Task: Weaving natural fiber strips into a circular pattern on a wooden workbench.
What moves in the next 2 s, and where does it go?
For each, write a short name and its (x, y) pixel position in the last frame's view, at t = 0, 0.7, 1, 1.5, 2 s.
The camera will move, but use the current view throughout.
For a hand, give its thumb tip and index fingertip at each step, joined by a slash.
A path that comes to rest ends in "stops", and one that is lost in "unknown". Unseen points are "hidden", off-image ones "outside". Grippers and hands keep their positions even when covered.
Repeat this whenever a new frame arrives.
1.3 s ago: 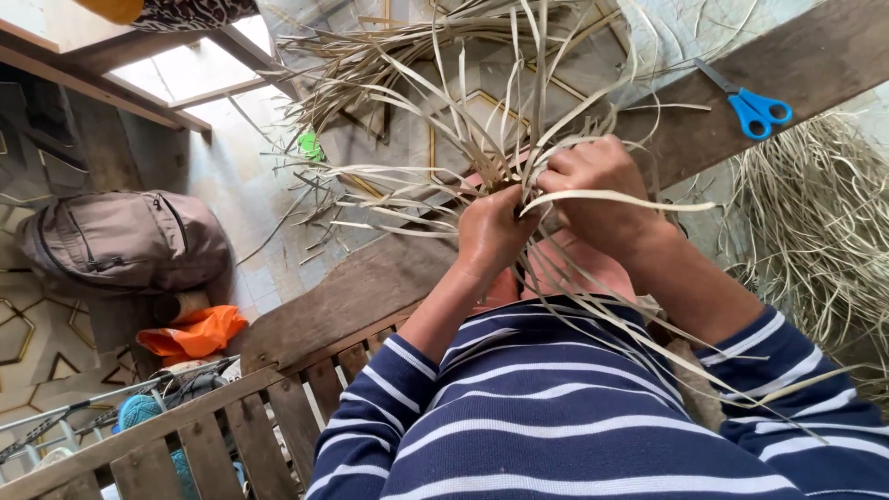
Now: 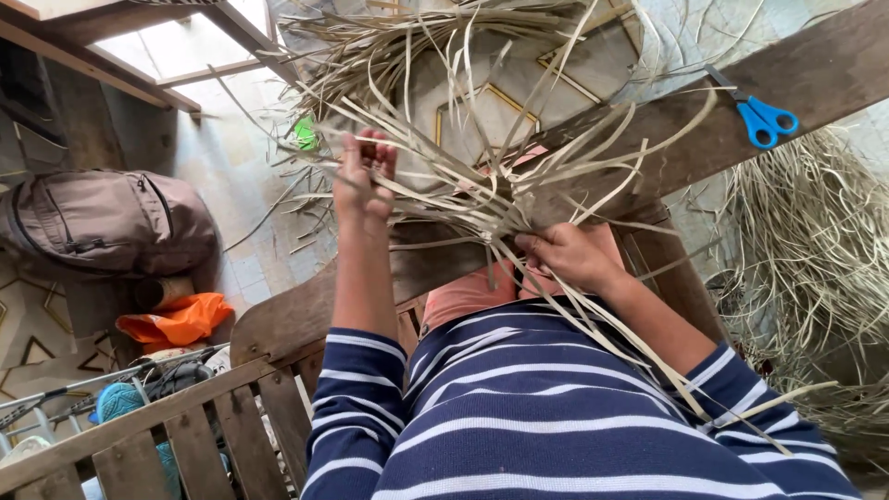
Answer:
partly woven bundle of fiber strips: (508, 211) (507, 193) (506, 187) (492, 188) (490, 189)
left hand: (347, 135)/(370, 134) (488, 186)/(488, 191) (497, 182)/(477, 210) (480, 208)/(495, 192) (378, 139)/(385, 129)
right hand: (517, 233)/(527, 263) (546, 238)/(564, 233) (624, 261)/(648, 259) (490, 204)/(483, 199) (488, 208)/(484, 215)

